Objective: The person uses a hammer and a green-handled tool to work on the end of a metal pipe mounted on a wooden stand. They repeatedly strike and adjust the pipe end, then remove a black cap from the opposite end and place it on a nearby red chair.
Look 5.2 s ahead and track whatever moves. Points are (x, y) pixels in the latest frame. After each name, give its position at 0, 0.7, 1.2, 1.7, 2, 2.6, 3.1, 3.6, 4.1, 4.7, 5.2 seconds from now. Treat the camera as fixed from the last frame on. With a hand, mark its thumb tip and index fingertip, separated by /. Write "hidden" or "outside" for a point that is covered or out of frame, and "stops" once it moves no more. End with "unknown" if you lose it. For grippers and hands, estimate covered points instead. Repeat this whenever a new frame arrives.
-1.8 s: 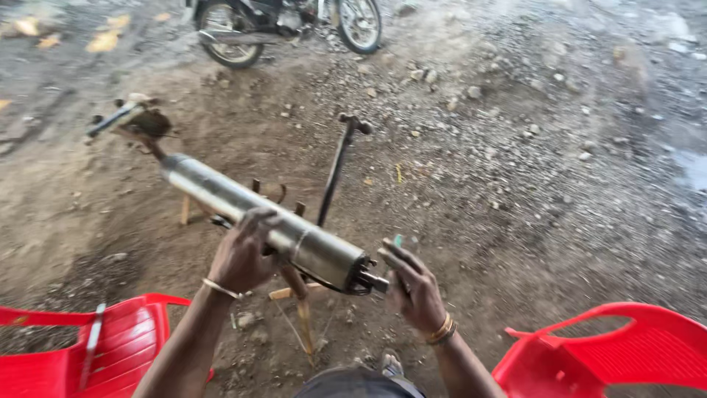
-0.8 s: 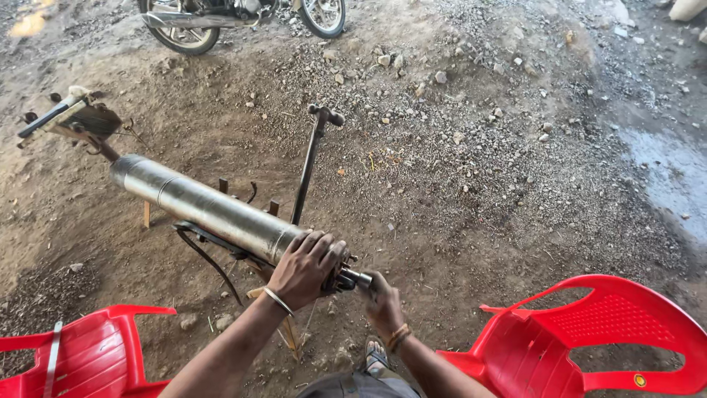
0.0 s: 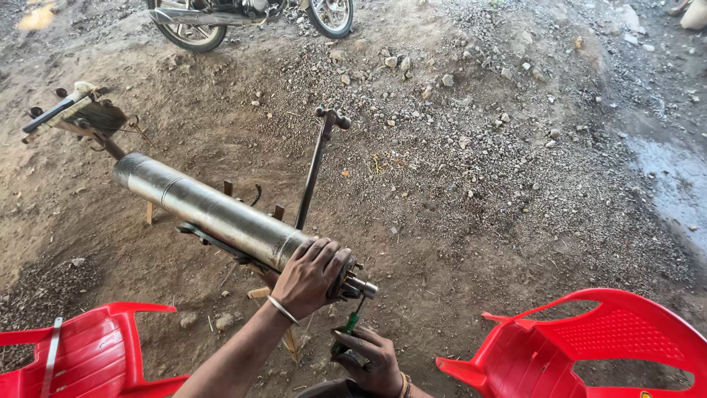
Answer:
green-handled screwdriver: (351, 322) (375, 268) (377, 274) (382, 280) (380, 287) (351, 350) (377, 282) (378, 301) (360, 321) (348, 343) (366, 293)
left hand: (340, 277)/(346, 249) (339, 298)/(342, 255) (315, 307)/(340, 259) (331, 297)/(341, 265) (335, 300)/(341, 266) (332, 303)/(338, 269) (328, 300)/(335, 266) (326, 297)/(337, 262) (329, 293)/(339, 262) (329, 298)/(336, 263) (332, 298)/(337, 266)
right hand: (335, 360)/(336, 333) (368, 260)/(375, 242) (384, 241)/(381, 232) (388, 245)/(382, 237) (389, 262)/(372, 266) outside/(326, 378) (380, 266)/(375, 257) (381, 276)/(362, 274) (370, 308)/(348, 324) (346, 385)/(333, 364) (362, 309)/(352, 304)

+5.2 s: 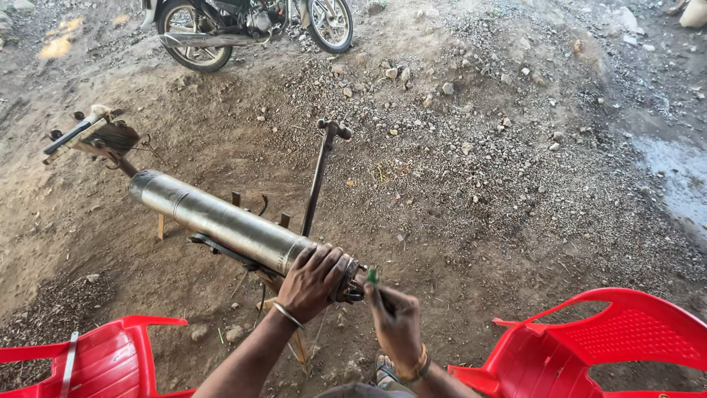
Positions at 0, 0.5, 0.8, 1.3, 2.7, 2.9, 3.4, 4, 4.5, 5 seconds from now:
green-handled screwdriver: (371, 277) (382, 262) (380, 265) (380, 288) (387, 302) (384, 302) (388, 293) (376, 304) (375, 309) (383, 307)
left hand: (342, 285)/(344, 255) (333, 291)/(344, 254) (335, 292)/(342, 251) (343, 292)/(352, 250) (353, 278)/(349, 242) (356, 265)/(362, 233) (349, 275)/(360, 236) (345, 282)/(362, 233) (359, 267)/(362, 243) (366, 269)/(378, 231)
right hand: (367, 290)/(359, 288) (383, 246)/(378, 236) (384, 249)/(377, 234) (383, 271)/(370, 275) (387, 315)/(371, 302) (384, 312)/(370, 301) (389, 298)/(372, 292) (362, 320)/(368, 310) (356, 337)/(359, 319) (360, 330)/(362, 318)

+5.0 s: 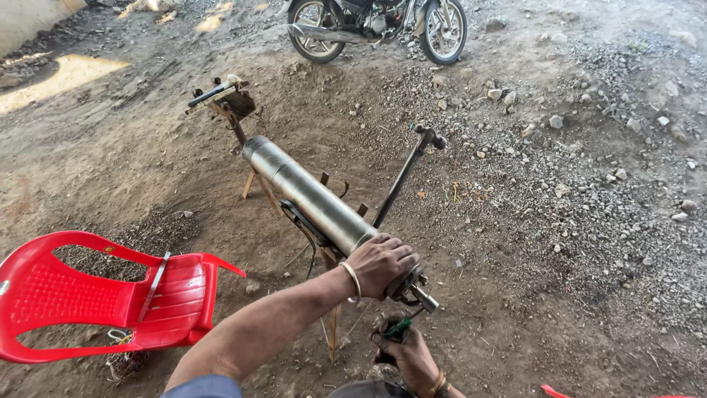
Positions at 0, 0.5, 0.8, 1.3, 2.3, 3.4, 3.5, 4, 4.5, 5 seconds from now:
green-handled screwdriver: (402, 325) (418, 317) (418, 313) (442, 287) (461, 269) (437, 306) (440, 306) (431, 313) (442, 295) (459, 287)
ball-peen hammer: (407, 169) (407, 169) (407, 169) (407, 169) (407, 169) (407, 169) (407, 169) (407, 169) (426, 148) (482, 85)
left hand: (396, 285)/(416, 254) (402, 288)/(421, 258) (403, 288)/(426, 252) (411, 282)/(422, 255) (416, 278)/(422, 252) (427, 303)/(421, 244) (422, 289)/(420, 244) (429, 267)/(424, 240) (433, 257)/(433, 228) (452, 252)/(445, 219)
right hand: (374, 338)/(380, 328) (409, 308)/(405, 304) (404, 314)/(406, 310) (432, 289)/(439, 270) (473, 251)/(464, 247) (411, 345)/(402, 334) (414, 348)/(404, 336) (466, 300)/(464, 294) (433, 127)/(432, 135) (489, 76)/(477, 73)

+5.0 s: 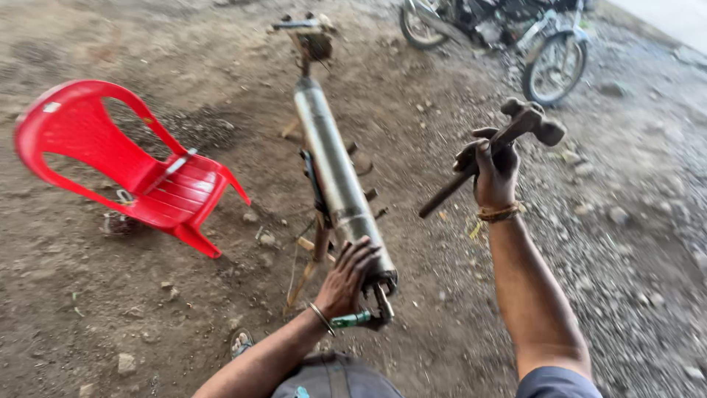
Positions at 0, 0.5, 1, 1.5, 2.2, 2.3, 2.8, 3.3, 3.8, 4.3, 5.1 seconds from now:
ball-peen hammer: (494, 147) (437, 311) (425, 306) (418, 299) (414, 300) (414, 297) (413, 299) (416, 297) (414, 296) (420, 299) (426, 300)
left hand: (372, 285)/(375, 253) (371, 287)/(366, 244) (372, 287)/(359, 242) (354, 274)/(357, 241) (367, 283)/(358, 241) (370, 287)/(358, 242) (368, 280)/(359, 243) (369, 286)/(354, 240) (372, 287)/(356, 242) (380, 306)/(355, 242) (383, 312)/(358, 246)
right hand: (482, 142)/(476, 133) (410, 293)/(413, 297) (394, 289)/(390, 275) (389, 288)/(387, 268) (385, 287)/(388, 274) (388, 287)/(393, 277) (394, 298)/(406, 293) (393, 290)/(403, 286) (387, 285)/(386, 273) (395, 283)/(393, 273) (406, 294)/(408, 294)

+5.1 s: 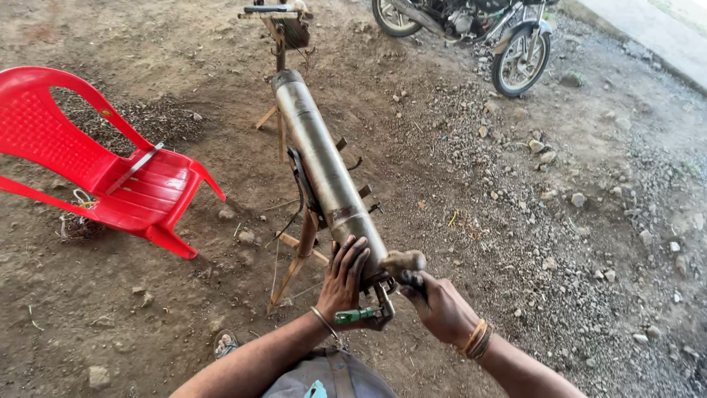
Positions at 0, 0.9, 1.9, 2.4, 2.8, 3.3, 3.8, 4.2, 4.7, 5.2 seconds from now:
green-handled screwdriver: (358, 315) (361, 316) (365, 314) (366, 314) (367, 313) (351, 322) (406, 302) (412, 304) (350, 329) (354, 330)
ball-peen hammer: (425, 296) (430, 298) (438, 184) (441, 177) (438, 177) (429, 177) stops
left hand: (388, 311)/(363, 250) (395, 316)/(368, 249) (400, 316)/(397, 264) (399, 307)/(394, 261) (400, 318)/(393, 262) (383, 290)/(392, 268) (365, 286)/(389, 273) (364, 291)/(389, 272) (365, 308)/(395, 291) (364, 314)/(376, 301)
right hand: (409, 292)/(409, 292) (411, 285)/(400, 265) (450, 171)/(444, 169) (460, 153)/(453, 159) (447, 157)/(441, 162) (347, 330)/(342, 303) (426, 284)/(425, 284) (430, 293)/(420, 287) (317, 340)/(317, 339) (335, 331)/(351, 349)

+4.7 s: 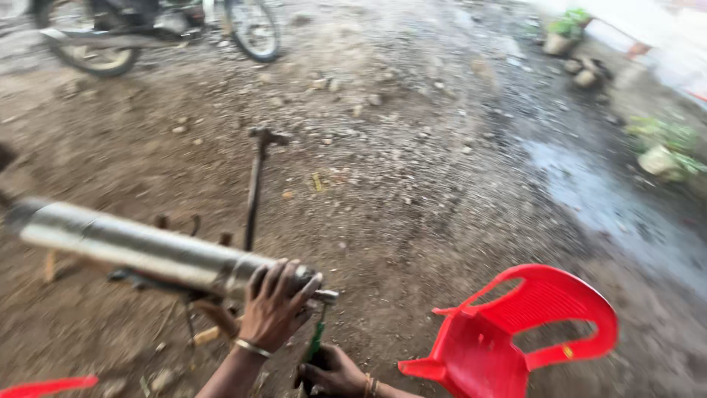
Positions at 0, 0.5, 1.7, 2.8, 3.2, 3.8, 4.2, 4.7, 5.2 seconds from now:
green-handled screwdriver: (316, 336) (316, 334) (334, 275) (333, 277) (342, 297) (328, 336) (338, 304) (342, 273) (322, 338)
left hand: (311, 310)/(317, 276) (313, 315)/(312, 298) (314, 308)/(312, 292) (315, 303)/(315, 288) (316, 310)/(315, 292) (319, 311)/(316, 294) (319, 306)/(319, 284) (326, 307)/(313, 269) (327, 304)/(313, 268)
right hand: (302, 372)/(301, 371) (305, 351)/(328, 348) (334, 248)/(325, 257) (329, 278)/(328, 256) (337, 292)/(329, 276) (322, 380)/(343, 317) (331, 300)/(334, 293) (349, 252)/(339, 257) (327, 367)/(313, 363)

